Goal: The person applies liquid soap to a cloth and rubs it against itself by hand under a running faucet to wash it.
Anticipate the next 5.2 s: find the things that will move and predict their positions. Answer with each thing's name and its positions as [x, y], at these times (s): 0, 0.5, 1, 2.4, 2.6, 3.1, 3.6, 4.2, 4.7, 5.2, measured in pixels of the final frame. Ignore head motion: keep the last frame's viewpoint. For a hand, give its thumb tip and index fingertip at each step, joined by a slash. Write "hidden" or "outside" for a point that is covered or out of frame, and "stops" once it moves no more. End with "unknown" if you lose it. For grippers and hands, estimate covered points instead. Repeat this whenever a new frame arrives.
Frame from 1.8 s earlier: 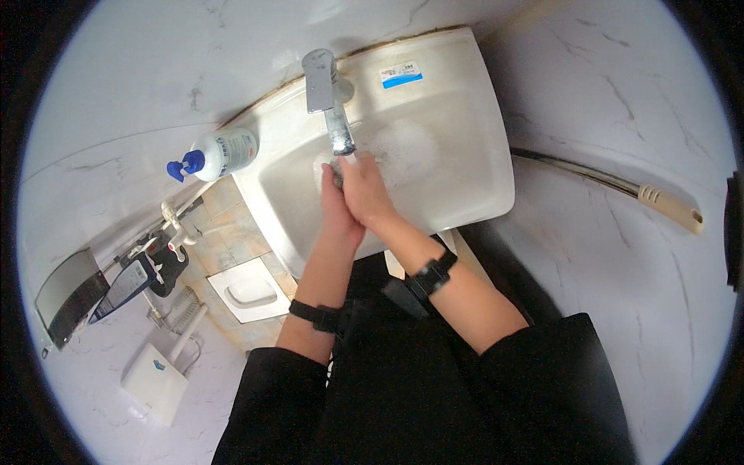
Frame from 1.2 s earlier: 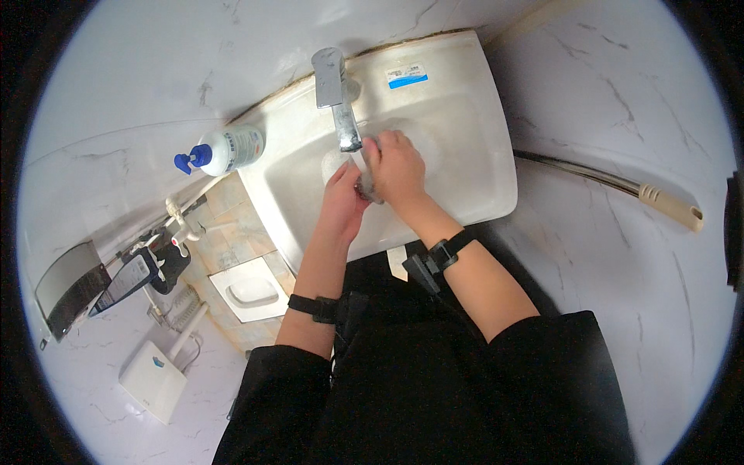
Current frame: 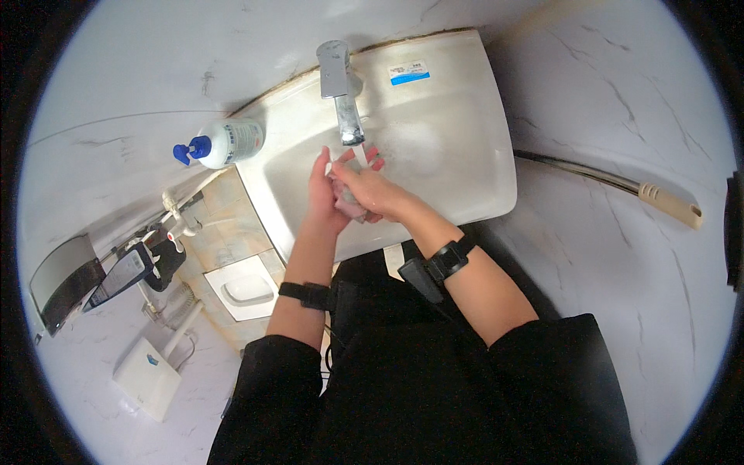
small grey cloth: [352, 192] [368, 156] [356, 171] [362, 169] [357, 184] [361, 177] [386, 180] [350, 193] [349, 181] [351, 171]
left hand: [329, 155]/[357, 154] [331, 143]/[353, 146] [344, 139]/[356, 139] [351, 145]/[358, 155] [322, 145]/[347, 162] [346, 159]/[370, 161] [369, 183]/[380, 176] [325, 175]/[325, 166] [330, 157]/[365, 153] [342, 141]/[373, 144]
right hand: [340, 158]/[339, 178] [385, 141]/[379, 145] [406, 155]/[411, 145] [376, 137]/[378, 159] [354, 166]/[367, 174] [371, 182]/[377, 173] [402, 138]/[373, 147] [340, 145]/[349, 153] [343, 184]/[356, 170] [359, 170]/[360, 164]

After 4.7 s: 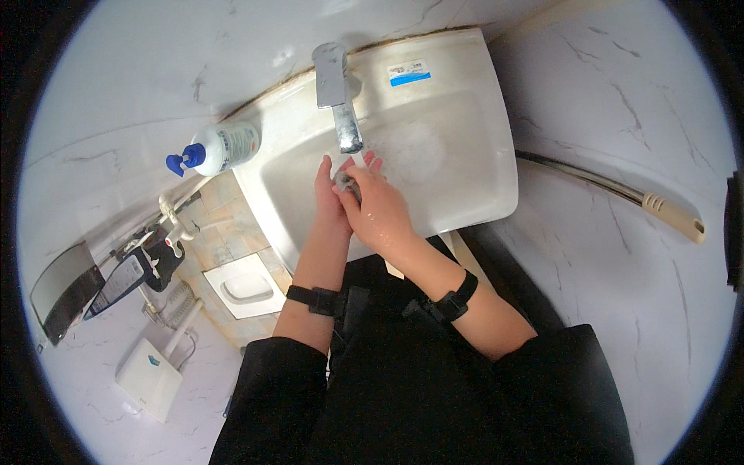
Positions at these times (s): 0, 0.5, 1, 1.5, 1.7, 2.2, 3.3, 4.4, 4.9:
small grey cloth: [348, 184] [350, 174] [367, 174] [369, 173] [354, 176] [339, 167] [358, 174] [372, 149] [383, 163]
left hand: [328, 159]/[364, 154] [341, 143]/[372, 145] [353, 141]/[363, 146] [361, 178]/[357, 170] [348, 177]/[337, 161] [334, 173]/[342, 170] [348, 137]/[373, 139] [358, 157]/[381, 151] [364, 165]/[371, 150]
right hand: [342, 187]/[355, 173] [358, 174]/[359, 167] [402, 155]/[387, 158] [375, 139]/[352, 149] [353, 149]/[345, 153] [339, 148]/[350, 157] [432, 150]/[432, 141] [382, 131]/[378, 138] [383, 132]/[375, 136]

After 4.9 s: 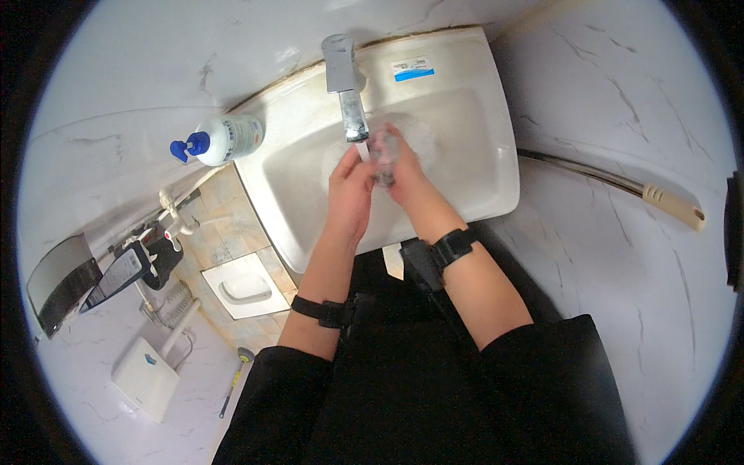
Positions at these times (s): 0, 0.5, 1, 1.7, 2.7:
small grey cloth: [385, 159] [359, 162] [346, 156] hidden [363, 158]
left hand: [366, 160]/[373, 146] [352, 174]/[337, 153] [340, 151]/[346, 142] [338, 138]/[370, 139] [360, 162]/[327, 147]
right hand: [385, 127]/[376, 132] [350, 146]/[352, 136] [346, 158]/[353, 160] [338, 169]/[337, 150] [366, 140]/[358, 142]

